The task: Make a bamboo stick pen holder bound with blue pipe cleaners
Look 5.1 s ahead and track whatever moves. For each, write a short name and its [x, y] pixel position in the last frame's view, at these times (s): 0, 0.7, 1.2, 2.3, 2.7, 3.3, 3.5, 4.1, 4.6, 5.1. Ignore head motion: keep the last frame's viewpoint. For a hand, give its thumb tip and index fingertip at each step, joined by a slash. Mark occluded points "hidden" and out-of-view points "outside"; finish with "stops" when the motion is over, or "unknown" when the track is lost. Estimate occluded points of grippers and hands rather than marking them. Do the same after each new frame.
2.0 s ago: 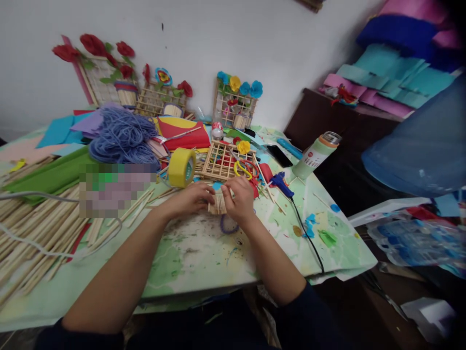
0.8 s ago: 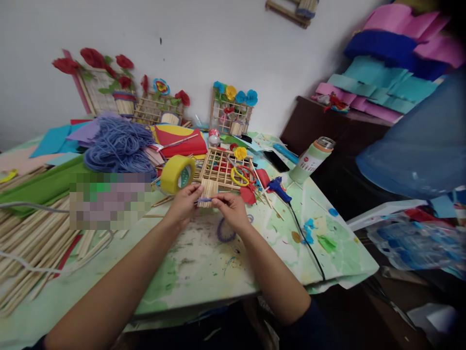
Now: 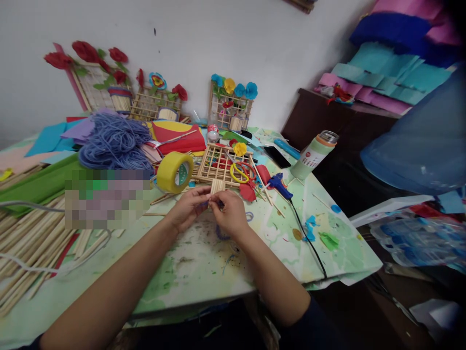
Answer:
small bamboo stick holder: [217, 190] [218, 189] [218, 189] [215, 187] [214, 188] [214, 188] [213, 188] [214, 188] [213, 187] [209, 180]
long blue pipe cleaner strand: [218, 226] [220, 227] [221, 227] [222, 226] [221, 226] [222, 224] [222, 223] [223, 223] [222, 223] [227, 217]
left hand: [214, 196]/[217, 188] [215, 197]/[218, 185] [217, 200]/[218, 181] [216, 197]/[215, 196] [218, 199]/[219, 193] [217, 196]/[219, 190] [218, 199]/[219, 191] [219, 202]/[219, 193] [219, 202]/[216, 195] [210, 192]/[206, 184]
right hand: [210, 203]/[208, 203] [215, 199]/[212, 199] [218, 197]/[216, 198] [217, 197]/[217, 197] [217, 198]/[218, 200] [219, 198]/[219, 198] [219, 198]/[219, 198] [220, 198]/[219, 198] [218, 198]/[218, 197] [218, 194]/[219, 198]

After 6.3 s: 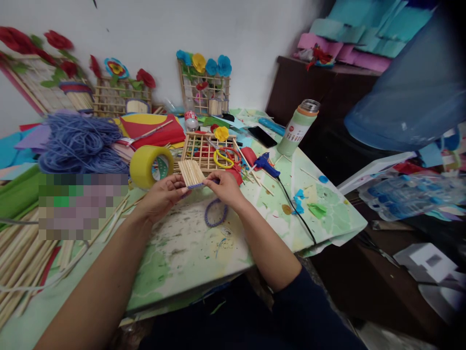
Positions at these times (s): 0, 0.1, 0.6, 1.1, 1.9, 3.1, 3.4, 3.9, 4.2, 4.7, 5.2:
small bamboo stick holder: [191, 174] [191, 173] [191, 166] [191, 166] [187, 162] [205, 163] [208, 165] [201, 171] [202, 173] [201, 171] [198, 171]
long blue pipe cleaner strand: [212, 204] [212, 204] [219, 196] [220, 196] [220, 196] [213, 200] [212, 200] [204, 206] [204, 208] [205, 211] [199, 192]
left hand: [191, 189]/[192, 177] [190, 188]/[191, 176] [182, 183]/[183, 170] [181, 184]/[182, 169] [178, 184]/[176, 168] [178, 182]/[177, 179] [207, 193]/[208, 190] [197, 184]/[199, 187] [196, 182]/[202, 185] [194, 180]/[206, 178] [193, 180]/[183, 168]
right hand: [203, 180]/[207, 184] [202, 180]/[207, 184] [208, 175]/[212, 179] [208, 173]/[214, 181] [208, 172]/[209, 179] [204, 176]/[208, 181] [206, 175]/[209, 178] [198, 184]/[200, 187] [198, 184]/[201, 187] [196, 186]/[198, 188] [194, 186]/[195, 190]

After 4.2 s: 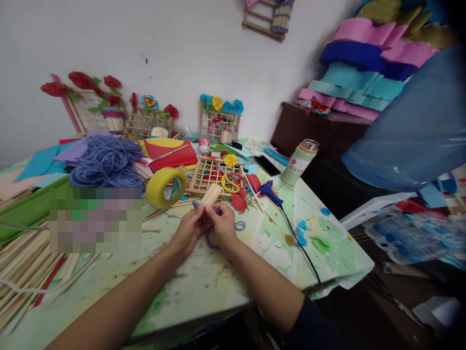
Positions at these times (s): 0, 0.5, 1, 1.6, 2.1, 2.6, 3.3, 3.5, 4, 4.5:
small bamboo stick holder: [211, 196] [211, 194] [208, 195] [198, 193] [202, 195] [200, 197] [198, 199] [197, 199] [196, 194] [199, 196]
long blue pipe cleaner strand: [209, 231] [210, 234] [207, 214] [210, 204] [214, 203] [210, 205] [205, 209] [205, 209] [208, 204] [212, 203]
left hand: [205, 204]/[209, 208] [203, 203]/[214, 201] [203, 203]/[195, 191] [190, 197]/[189, 191] [192, 198]/[195, 190] [198, 200]/[203, 204] [204, 205]/[204, 207] [202, 204]/[203, 205] [202, 202]/[200, 200] [197, 203]/[201, 200]
right hand: [207, 207]/[209, 210] [205, 209]/[206, 210] [203, 209]/[203, 212] [209, 203]/[207, 205] [215, 199]/[213, 201] unknown

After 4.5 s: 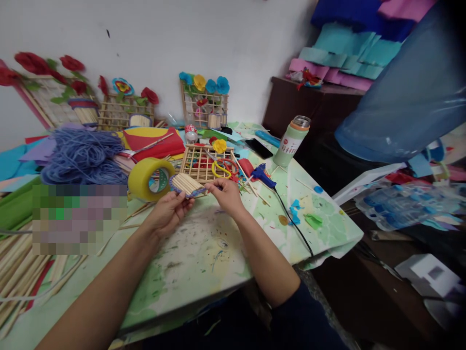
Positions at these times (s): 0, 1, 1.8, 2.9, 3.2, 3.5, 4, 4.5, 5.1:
long blue pipe cleaner strand: [202, 191] [197, 195] [199, 200] [203, 191] [204, 190] [206, 187] [205, 187] [205, 188] [205, 191]
left hand: [186, 193]/[189, 189] [187, 193]/[186, 186] [193, 196]/[193, 190] [195, 199]/[194, 194] [195, 199]/[195, 194] [192, 198]/[191, 191] [187, 201]/[188, 191] [188, 200]/[189, 191] [190, 203]/[192, 193]
right hand: [205, 185]/[208, 191] [199, 196]/[201, 197] [194, 200]/[195, 205] [205, 187]/[205, 191] [208, 184]/[209, 188] [212, 181]/[214, 188] [211, 181]/[213, 188] [210, 180]/[212, 186] [211, 184]/[217, 182]

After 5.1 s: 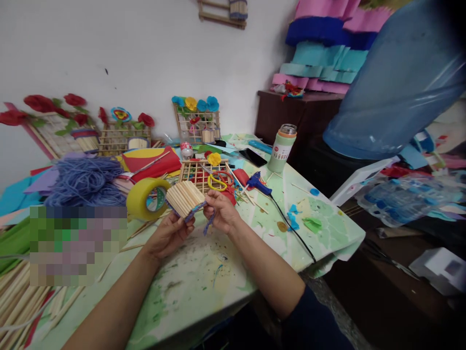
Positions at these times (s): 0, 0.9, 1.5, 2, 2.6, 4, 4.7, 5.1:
long blue pipe cleaner strand: [199, 206] [197, 222] [186, 213] [192, 208] [193, 207] [203, 196] [204, 195] [198, 200]
left hand: [185, 219]/[188, 209] [196, 214]/[197, 216] [182, 209]/[182, 213] [180, 208]/[179, 214] [178, 207]/[176, 211] [181, 207]/[182, 202] [178, 206]/[181, 198] [175, 203]/[179, 197]
right hand: [204, 198]/[211, 195] [194, 212]/[207, 212] [187, 216]/[190, 213] [198, 203]/[200, 207] [201, 199]/[205, 202] [203, 197]/[205, 194] [201, 200]/[203, 196] [206, 192]/[202, 194]

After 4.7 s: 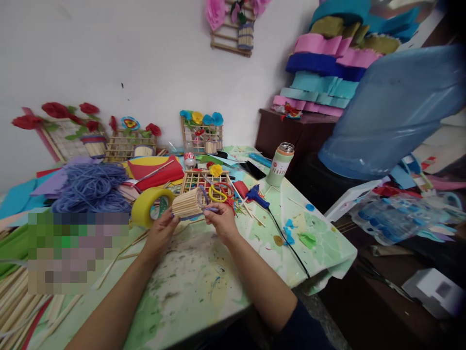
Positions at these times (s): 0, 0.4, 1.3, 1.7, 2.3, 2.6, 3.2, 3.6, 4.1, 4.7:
small bamboo stick holder: [189, 203] [189, 205] [197, 215] [204, 227] [179, 214] [179, 215] [191, 224] [196, 253] stops
long blue pipe cleaner strand: [206, 207] [200, 211] [213, 209] [209, 209] [207, 208] [204, 210] [179, 206] [178, 208] [203, 218] [200, 237]
left hand: [181, 217]/[185, 209] [179, 214]/[182, 208] [187, 223]/[194, 217] [192, 226]/[196, 224] [164, 208]/[167, 203] [164, 208]/[167, 202] [166, 211]/[165, 208] [170, 214]/[172, 212] [180, 234]/[183, 236] [154, 212]/[159, 214]
right hand: [204, 212]/[205, 208] [209, 205]/[204, 206] [219, 198]/[209, 208] [220, 197]/[216, 199] [228, 196]/[226, 199] [217, 201]/[217, 202] [194, 223]/[198, 220] [189, 226]/[190, 236] [229, 194]/[223, 193] [238, 192]/[236, 194]

